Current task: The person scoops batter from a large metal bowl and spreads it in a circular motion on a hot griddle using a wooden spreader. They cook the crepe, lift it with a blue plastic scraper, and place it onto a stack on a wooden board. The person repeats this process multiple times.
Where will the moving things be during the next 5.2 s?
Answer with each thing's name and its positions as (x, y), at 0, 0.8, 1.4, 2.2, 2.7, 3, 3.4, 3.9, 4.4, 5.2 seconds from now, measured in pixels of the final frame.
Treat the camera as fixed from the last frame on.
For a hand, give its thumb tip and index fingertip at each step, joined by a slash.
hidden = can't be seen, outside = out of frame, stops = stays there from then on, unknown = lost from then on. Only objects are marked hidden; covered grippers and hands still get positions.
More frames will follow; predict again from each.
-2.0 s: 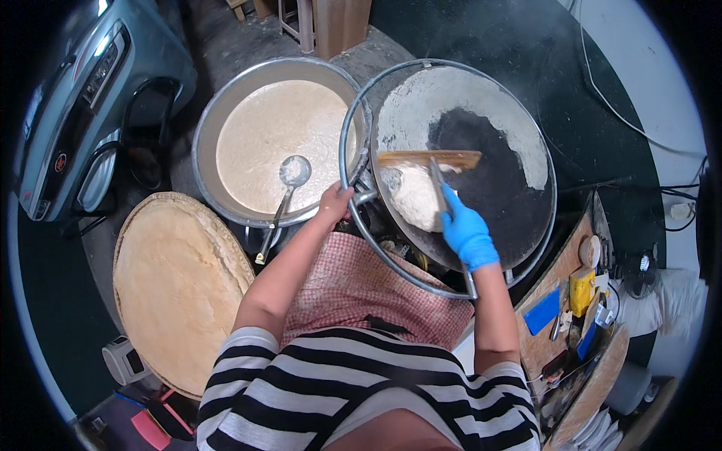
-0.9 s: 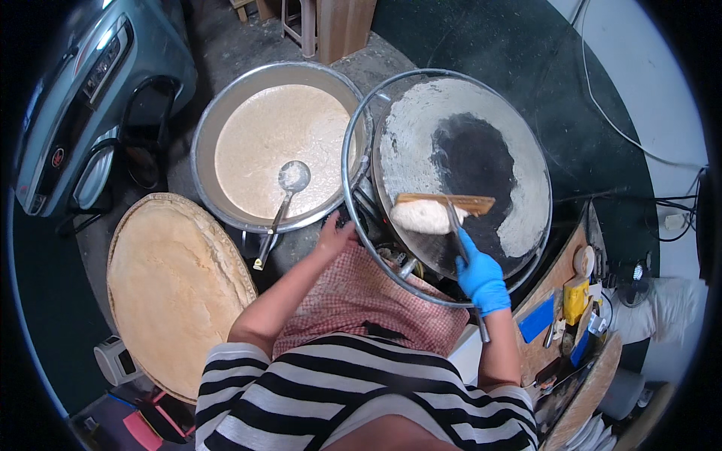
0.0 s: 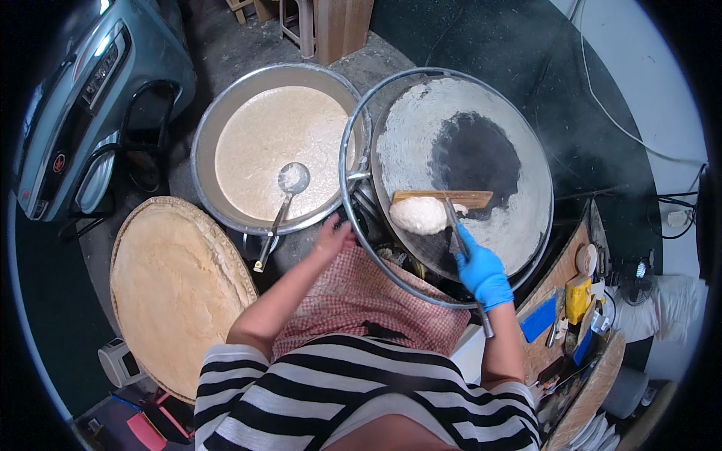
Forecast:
wooden T-shaped spreader with metal handle: (451, 213) (399, 144) (457, 131) (469, 157) (466, 161) (472, 173) (473, 167) (459, 164) (454, 173) (446, 169)
left hand: (348, 223)/(338, 216) (357, 221)/(358, 225) (341, 195)/(343, 196) (363, 255)/(367, 257) (341, 204)/(345, 211) (365, 249)/(365, 254) (343, 206)/(345, 213) (368, 251)/(369, 254) (339, 198)/(341, 201) (337, 198)/(339, 199)
right hand: (459, 252)/(460, 222) (437, 178)/(427, 156) (486, 162)/(481, 144) (484, 191)/(482, 171) (476, 198)/(475, 176) (484, 205)/(482, 186) (485, 202)/(483, 183) (475, 206)/(473, 184) (474, 210)/(470, 188) (467, 209)/(464, 187)

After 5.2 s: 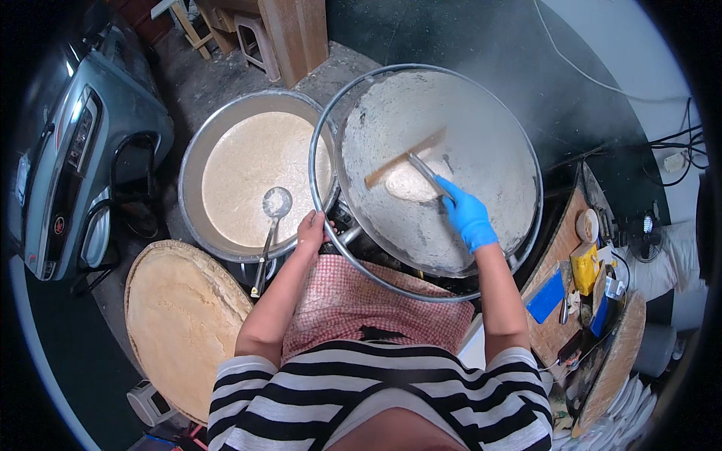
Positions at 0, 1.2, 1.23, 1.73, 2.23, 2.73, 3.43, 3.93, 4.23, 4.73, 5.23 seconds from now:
wooden T-shaped spreader with metal handle: (419, 165) (478, 153) (481, 157) (460, 248) (461, 218) (315, 165) (452, 236) (411, 240) (353, 216) (305, 241) (312, 218)
blue plastic scraper: (545, 297) (545, 297) (545, 297) (545, 297) (545, 297) (545, 297) (545, 297) (545, 297) (550, 292) (547, 294) (401, 199)
left hand: (321, 215)/(324, 215) (351, 264)/(354, 267) (351, 264)/(355, 267) (356, 256)/(357, 259) (377, 273)/(378, 275) (350, 244)/(350, 251) (336, 338)/(324, 343) (425, 281)/(424, 279) (374, 264)/(377, 258) (340, 281)/(345, 265) (303, 252)/(334, 252)
right hand: (448, 200)/(441, 179) (504, 168)/(499, 160) (506, 179)/(502, 169) (457, 284)/(465, 265) (487, 225)/(487, 226) (358, 169)/(364, 174) (458, 282)/(464, 265) (467, 301)/(494, 279) (541, 295)/(565, 301) (548, 294)/(559, 289) (411, 201)/(420, 184)

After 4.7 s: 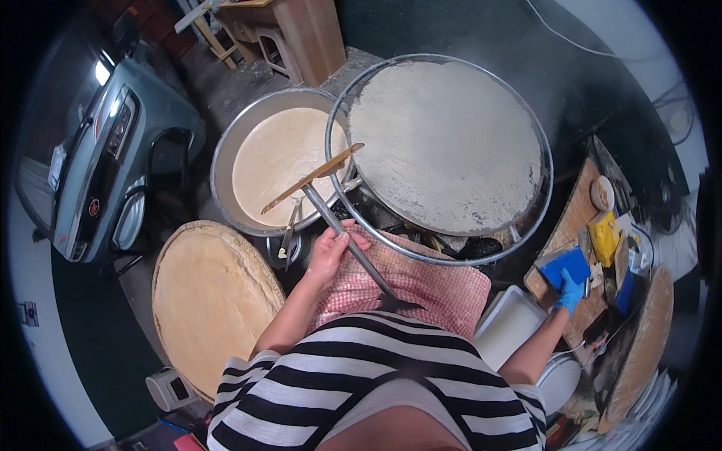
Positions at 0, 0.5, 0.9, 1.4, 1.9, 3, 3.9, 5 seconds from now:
wooden T-shaped spreader with metal handle: (315, 196) (321, 175) (320, 190) (385, 193) (327, 189) (339, 169) (383, 172) (336, 175)
blue plastic scraper: (563, 266) (405, 165) (459, 177) (447, 241) (428, 206) (393, 213) (480, 225) (486, 207)
left hand: (345, 232)/(352, 220) (313, 204)/(341, 206) (311, 211)/(340, 221) (359, 212)/(381, 234) (314, 219)/(342, 230) (325, 202)/(354, 214) (360, 202)/(389, 218) (324, 211)/(351, 218)
right hand: (564, 264)/(575, 261) (413, 164)/(422, 150) (457, 175)/(466, 167) (463, 233)/(453, 214) (430, 220)/(423, 205) (423, 231)/(402, 208) (486, 247)/(481, 228) (488, 225)/(480, 204)

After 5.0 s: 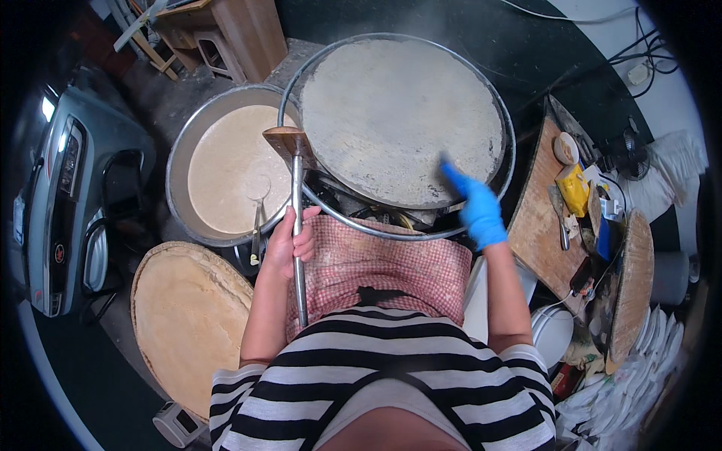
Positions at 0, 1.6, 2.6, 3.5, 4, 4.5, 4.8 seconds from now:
wooden T-shaped spreader with metal handle: (297, 168) (299, 171) (281, 180) (287, 177) (290, 173) (289, 171) (294, 164)
blue plastic scraper: (455, 176) (459, 201) (399, 187) (423, 119) (420, 117) (472, 97) (439, 101)
left hand: (289, 207)/(319, 210) (289, 207)/(318, 211) (276, 216)/(305, 216) (281, 212)/(309, 215) (283, 209)/(311, 212) (283, 206)/(309, 209) (288, 200)/(314, 204)
right hand: (460, 194)/(449, 174) (460, 208)/(457, 196) (418, 182)/(409, 178) (439, 132)/(432, 123) (433, 132)/(427, 125) (476, 113)/(472, 107) (449, 113)/(446, 111)

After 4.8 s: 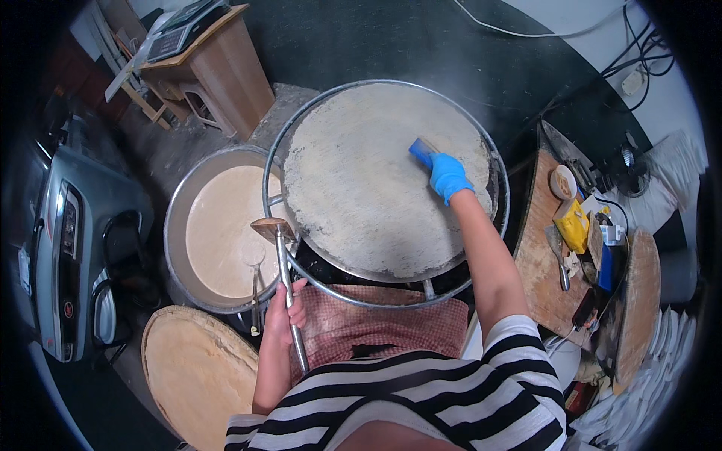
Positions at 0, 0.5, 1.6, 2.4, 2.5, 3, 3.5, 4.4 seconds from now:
wooden T-shaped spreader with metal handle: (280, 246) (277, 248) (258, 272) (262, 272) (261, 273) (264, 267) (277, 261) (278, 260)
blue plastic scraper: (425, 154) (483, 218) (374, 256) (351, 242) (354, 255) (387, 283) (446, 262) (414, 287)
left hand: (277, 282)/(303, 283) (275, 287)/(302, 285) (261, 308)/(289, 303) (264, 309)/(292, 303) (265, 308)/(292, 303) (266, 305)/(293, 301) (276, 299)/(302, 297) (276, 299)/(304, 297)
right hand: (436, 167)/(434, 163) (492, 239)/(485, 221) (374, 269)/(364, 255) (371, 253)/(358, 242) (370, 263)/(368, 256) (411, 290)/(394, 278) (444, 271)/(442, 265) (413, 301)/(405, 283)

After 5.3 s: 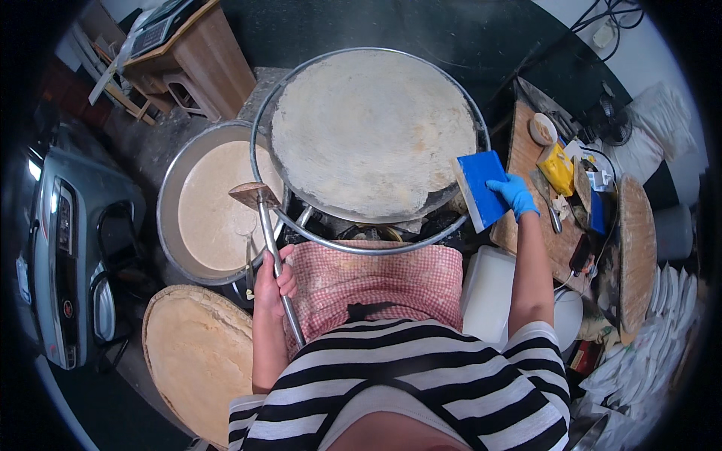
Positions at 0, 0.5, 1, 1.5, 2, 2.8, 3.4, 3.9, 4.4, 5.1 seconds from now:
wooden T-shaped spreader with metal handle: (264, 214) (270, 210) (265, 211) (283, 185) (482, 214) (481, 297) stops
blue plastic scraper: (482, 189) (437, 224) (383, 225) (405, 217) (467, 277) (487, 308) (419, 154) (398, 160) (370, 168) (423, 163)
left hand: (263, 252)/(291, 248) (268, 249)/(296, 246) (265, 249)/(293, 246) (287, 226)/(307, 217) (412, 248)/(415, 232) (293, 216)/(299, 220) (355, 245)/(362, 249) (287, 231)/(294, 234) (270, 201)/(278, 204) (341, 240)/(350, 249)
right hand: (488, 181)/(493, 181) (437, 236)/(431, 220) (381, 237)/(378, 230) (416, 224)/(407, 213) (482, 287)/(468, 275) (490, 311)/(479, 309) (437, 171)/(427, 153) (420, 174)/(409, 155) (389, 179)/(382, 162) (440, 180)/(435, 164)

